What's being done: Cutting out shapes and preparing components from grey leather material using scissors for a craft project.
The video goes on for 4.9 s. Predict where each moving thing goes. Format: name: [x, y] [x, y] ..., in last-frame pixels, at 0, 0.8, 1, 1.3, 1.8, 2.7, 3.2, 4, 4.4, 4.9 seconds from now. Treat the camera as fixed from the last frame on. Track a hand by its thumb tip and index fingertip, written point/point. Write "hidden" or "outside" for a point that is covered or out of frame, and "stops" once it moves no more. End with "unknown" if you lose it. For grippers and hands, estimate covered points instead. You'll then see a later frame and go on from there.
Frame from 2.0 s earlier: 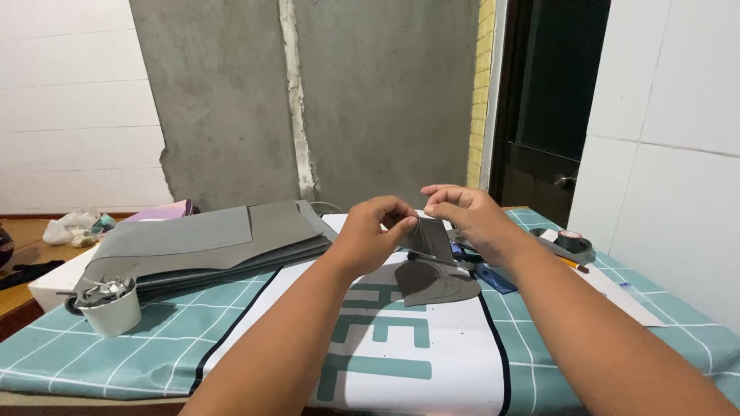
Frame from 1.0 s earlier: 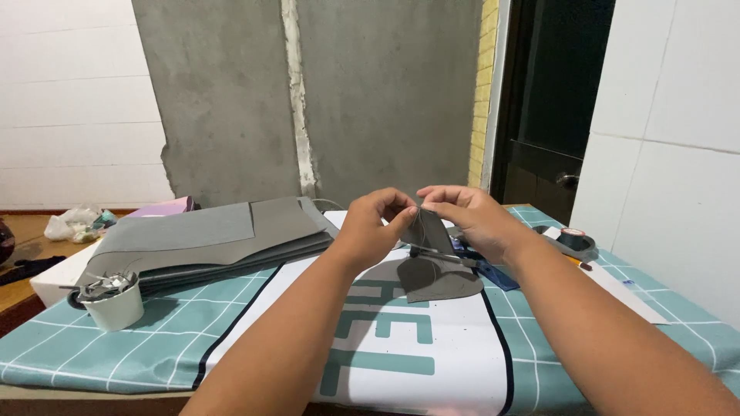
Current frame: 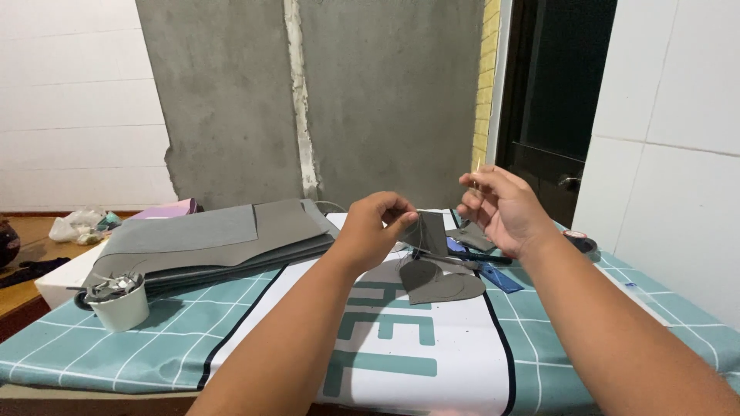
sewing needle with thread: [478, 176] [455, 214] [422, 221] [421, 221] [422, 222] [424, 220] [424, 235] [424, 233] [424, 233] [434, 217]
right hand: [476, 175]/[469, 177] [456, 215]/[464, 213] [436, 217]/[426, 216] [428, 205]/[420, 224] [430, 211]/[427, 232] [431, 216]/[429, 231] [478, 207]/[471, 215] [454, 204]/[451, 217] [451, 224]/[444, 201] [448, 207]/[443, 223]

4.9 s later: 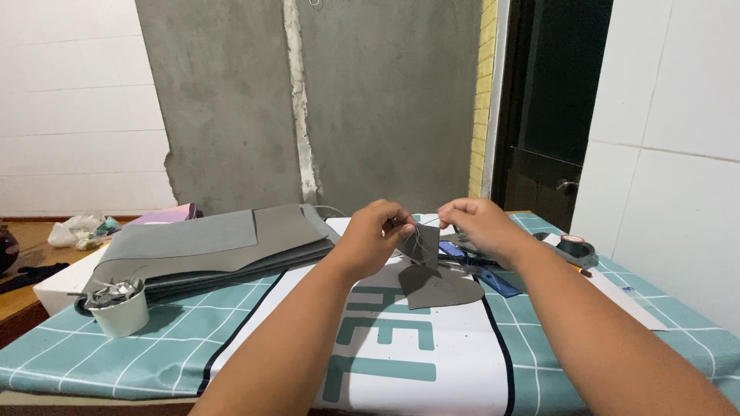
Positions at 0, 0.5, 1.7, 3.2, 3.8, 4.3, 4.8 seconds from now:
sewing needle with thread: [431, 222] [419, 237] [443, 235] [441, 220] [447, 219] hidden hidden
right hand: [444, 211]/[440, 227] [464, 220]/[464, 218] [463, 234]/[465, 239] [457, 213]/[457, 216] [466, 213]/[466, 214] [480, 199]/[481, 192] [431, 227]/[425, 233]

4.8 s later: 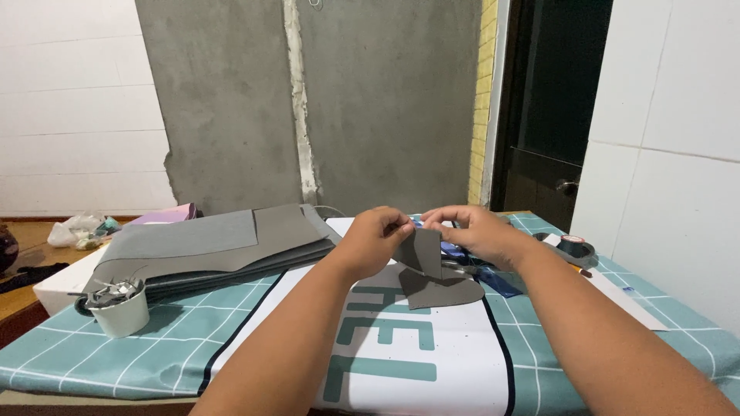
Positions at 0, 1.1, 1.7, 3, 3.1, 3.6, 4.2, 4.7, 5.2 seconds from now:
grey rectangular leather piece: [422, 251] [426, 248] [453, 237] [445, 238] [446, 239] [447, 243] [447, 243] [445, 245] [441, 260]
left hand: [406, 226]/[412, 231] [411, 229]/[415, 231] [414, 249]/[418, 251] [424, 247]/[427, 242] [427, 255]/[428, 249] [432, 252]/[428, 250] [427, 247]/[431, 246] stops
right hand: [431, 227]/[424, 233] [434, 217]/[429, 222] [460, 201]/[460, 203] [440, 209]/[443, 209] [438, 210]/[442, 208] [437, 212]/[442, 209] [442, 211]/[444, 219] [439, 212]/[443, 220] [430, 223]/[428, 228]

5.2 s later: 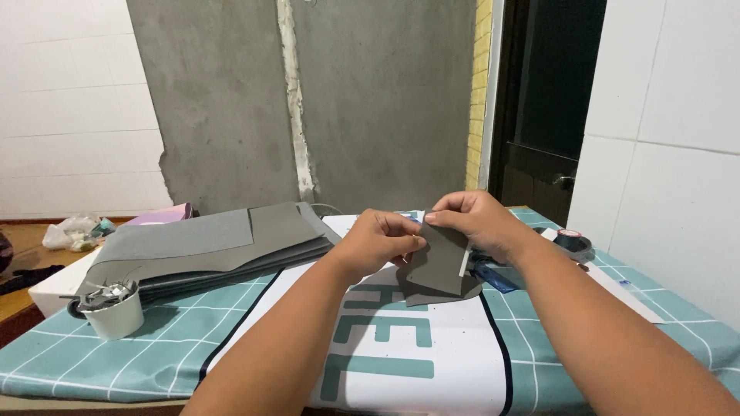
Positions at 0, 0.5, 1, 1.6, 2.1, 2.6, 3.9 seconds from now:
grey rectangular leather piece: [439, 257] [446, 250] [452, 237] [453, 233] [420, 219] stops
left hand: [423, 244]/[430, 239] [423, 244]/[433, 237] [431, 252]/[432, 249] [430, 248]/[430, 252] [386, 199]/[394, 208] [387, 212]/[388, 209] [383, 209]/[387, 209]
right hand: [428, 220]/[426, 225] [435, 211]/[433, 218] [447, 198]/[447, 203] [455, 192]/[453, 200] [451, 201]/[443, 205] [455, 205]/[447, 200] [455, 210]/[446, 206]

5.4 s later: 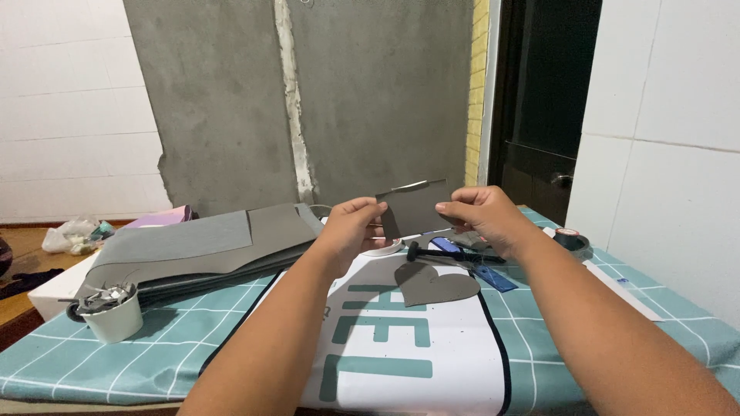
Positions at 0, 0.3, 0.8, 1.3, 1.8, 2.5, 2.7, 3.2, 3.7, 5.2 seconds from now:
grey rectangular leather piece: [414, 210] [414, 210] [412, 210] [409, 214] [407, 209] [402, 201] [399, 201] [409, 204] [405, 209] [218, 194]
left hand: [384, 207]/[395, 208] [384, 206]/[392, 210] [375, 199]/[390, 204] [401, 215]/[407, 220] [397, 209]/[404, 216] [388, 210]/[393, 219] [389, 210]/[390, 218] [393, 231]/[401, 224] [385, 243]/[391, 232] [224, 222]/[236, 219]
right hand: [436, 208]/[447, 217] [435, 209]/[448, 217] [441, 218]/[451, 222] [434, 217]/[446, 226] [427, 226]/[442, 237] [426, 222]/[438, 239] [430, 222]/[438, 238] [439, 222]/[445, 235] [441, 225]/[445, 234] [544, 154]/[536, 176]

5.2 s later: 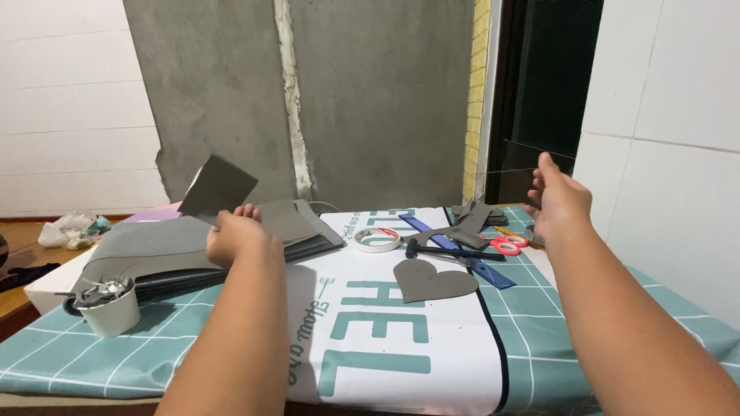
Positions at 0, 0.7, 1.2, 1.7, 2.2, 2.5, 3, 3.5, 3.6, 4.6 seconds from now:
grey rectangular leather piece: [217, 190] [394, 186] [409, 199] [412, 199] [409, 203] [410, 201] [410, 202] [409, 203] [408, 202] [325, 181]
sewing needle with thread: [534, 149] [444, 211] [441, 221] [446, 222] [441, 225] [446, 223] [445, 222] [443, 224] [438, 226] [429, 249]
left hand: [223, 217]/[235, 214] [375, 200]/[364, 206] [434, 238]/[382, 200] [410, 238]/[403, 213] [432, 236]/[405, 207] [421, 243]/[406, 210] [412, 240]/[406, 215] [409, 221]/[401, 217] [401, 217]/[395, 215] [334, 189]/[325, 194]
right hand: [544, 153]/[535, 175] [442, 208]/[444, 200] [437, 216]/[440, 218] [440, 212]/[446, 216] [435, 219]/[441, 222] [439, 213]/[446, 217] [438, 214]/[444, 218] [437, 213]/[441, 222] [436, 221]/[440, 230] [430, 247]/[437, 255]

